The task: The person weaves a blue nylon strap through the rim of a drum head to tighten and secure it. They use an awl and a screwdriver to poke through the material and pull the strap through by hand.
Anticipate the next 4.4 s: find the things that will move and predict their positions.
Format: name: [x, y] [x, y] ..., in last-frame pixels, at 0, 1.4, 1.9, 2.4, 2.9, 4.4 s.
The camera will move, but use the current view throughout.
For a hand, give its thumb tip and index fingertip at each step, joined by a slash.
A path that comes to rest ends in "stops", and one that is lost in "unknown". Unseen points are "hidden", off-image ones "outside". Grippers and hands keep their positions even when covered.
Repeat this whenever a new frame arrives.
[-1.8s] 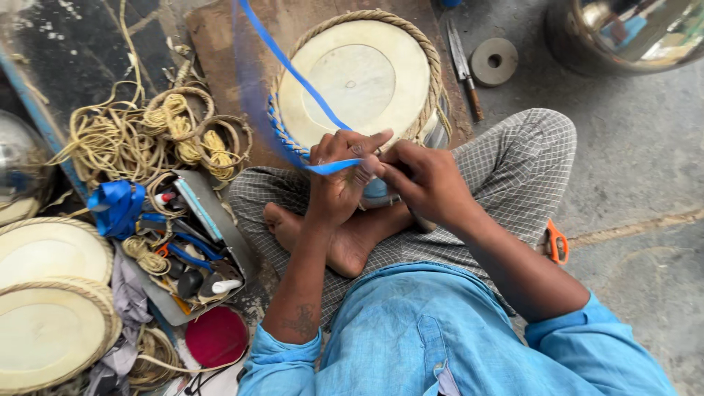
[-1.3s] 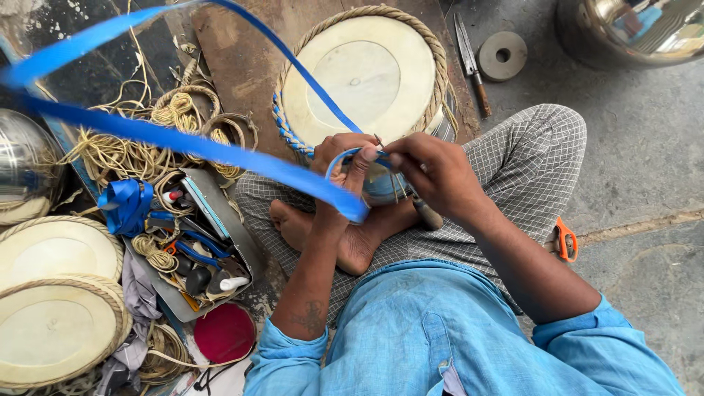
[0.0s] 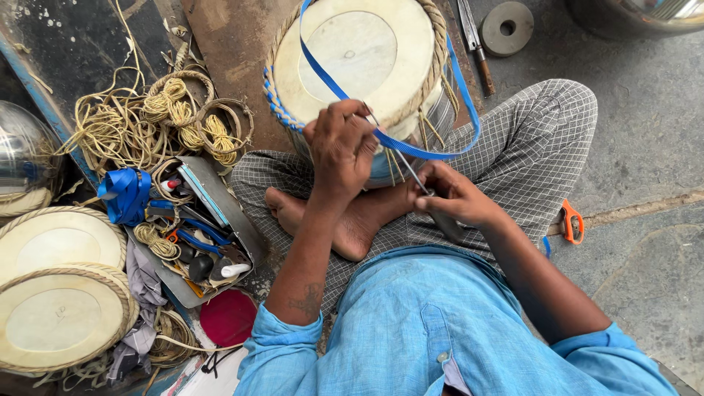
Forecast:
blue nylon strap: [424, 154] [427, 138] [483, 186] [338, 101] [352, 100] [429, 158]
awl with wooden handle: [436, 209] [457, 238] stops
left hand: [380, 130]/[373, 130] [401, 132]/[390, 130] [387, 123]/[394, 122] [361, 119]/[396, 122] [320, 128]/[372, 146] [388, 149]/[362, 138]
right hand: [416, 204]/[415, 183] [391, 144]/[408, 140] [625, 272]/[635, 266] [397, 146]/[412, 135] [489, 136]/[506, 139] [462, 188]/[470, 173]

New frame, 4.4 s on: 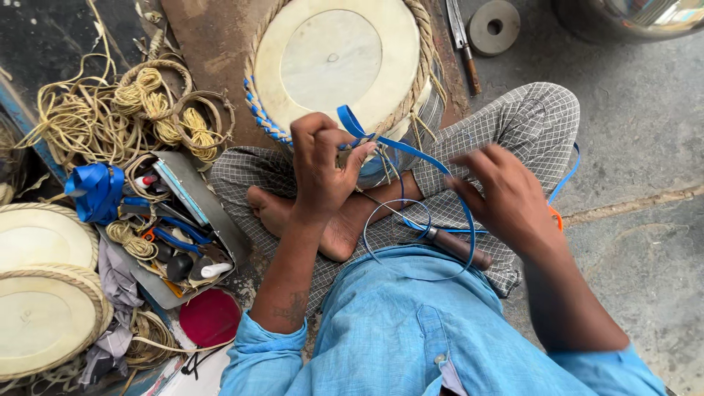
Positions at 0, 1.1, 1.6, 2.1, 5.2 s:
blue nylon strap: [418, 154] [429, 193] [441, 207] [416, 196] [414, 227]
awl with wooden handle: [445, 241] [445, 241] [453, 240] [662, 259] hidden
drum with braided rim: [338, 64] [344, 58] [361, 59] [342, 72] [367, 87]
left hand: [377, 144]/[350, 131] [374, 143]/[380, 135] [389, 150]/[382, 133] [355, 160]/[350, 154] [390, 196]/[374, 192]
right hand: [450, 186]/[458, 169] [422, 156]/[422, 148] [479, 249]/[489, 246] [617, 261]/[633, 217] unknown

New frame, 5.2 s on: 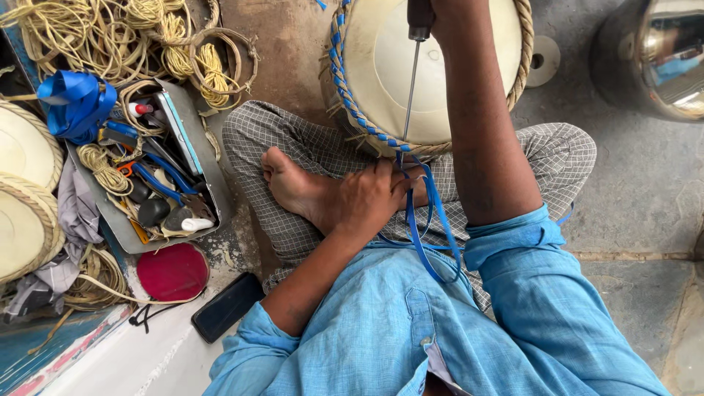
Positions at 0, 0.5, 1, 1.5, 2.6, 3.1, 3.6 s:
blue nylon strap: [424, 215] [410, 214] [385, 197] [378, 205] [387, 218] [332, 202] [359, 222]
left hand: [407, 179]/[391, 171] [387, 168]/[388, 180] [387, 228]/[381, 224] [371, 243]/[376, 232] [345, 279]/[382, 275] [280, 236]/[310, 240] [387, 244]/[392, 234]

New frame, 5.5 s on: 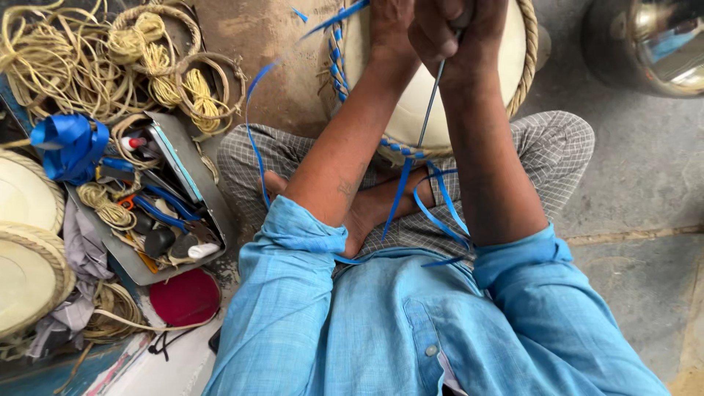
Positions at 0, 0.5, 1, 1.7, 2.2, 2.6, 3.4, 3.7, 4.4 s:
blue nylon strap: hidden hidden [410, 233] [398, 203] [399, 204] [395, 201] [397, 205] [395, 199] [400, 178]
awl with wooden handle: [453, 33] [459, 79] [510, 182] [425, 252] stops
right hand: outside/[448, 18] outside [499, 205]/[512, 167] [460, 184]/[458, 169] [436, 158]/[434, 151] [435, 155]/[432, 150] [412, 155]/[407, 144] [424, 124]/[432, 118] unknown

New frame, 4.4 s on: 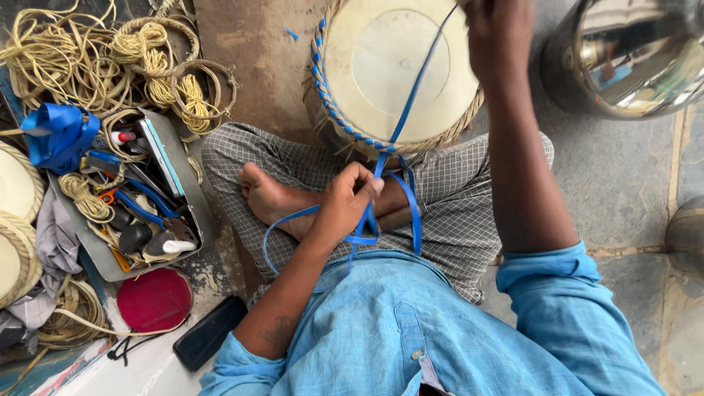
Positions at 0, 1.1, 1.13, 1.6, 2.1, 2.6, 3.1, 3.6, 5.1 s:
blue nylon strap: [383, 163] [439, 180] [440, 182] [386, 185] [440, 163] [460, 163] [386, 198] [460, 172] [373, 205]
awl with wooden handle: [394, 218] [394, 218] [394, 218] [394, 218] [394, 218] [394, 218] [394, 218] [404, 229] outside
drum with braided rim: [400, 61] [400, 61] [400, 61] [400, 61] [400, 61] [403, 71] [402, 71] [415, 69] [396, 54]
left hand: [380, 182]/[372, 187] [362, 202]/[370, 203] [368, 191]/[375, 195] [383, 171]/[372, 176] [388, 165]/[376, 143] [381, 152]/[378, 147] [388, 157]/[382, 146] [395, 165]/[378, 152] [402, 109]/[384, 101]

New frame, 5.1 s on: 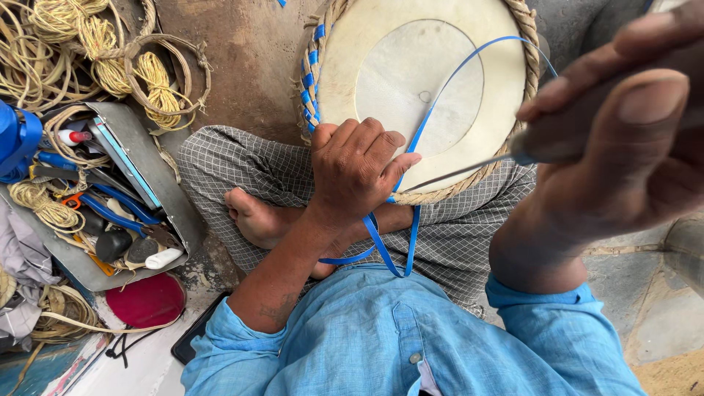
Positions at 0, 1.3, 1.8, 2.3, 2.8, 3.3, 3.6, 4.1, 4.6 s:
blue nylon strap: [385, 247] [385, 247] [385, 247] [385, 247] [385, 265] [398, 240] [435, 265] [373, 269] [358, 251]
awl with wooden handle: [550, 141] [437, 117] [248, 144] [408, 48] [430, 109] stops
drum with braided rim: [420, 93] hidden hidden [429, 108] [435, 107] stops
right hand: [689, 121]/[620, 107] [466, 68]/[518, 10] [289, 177]/[286, 140] [412, 50]/outside [423, 216]/[435, 211] [433, 247]/[424, 241] [580, 275]/[576, 265] [466, 268]/[465, 256] [416, 274]/[419, 263]

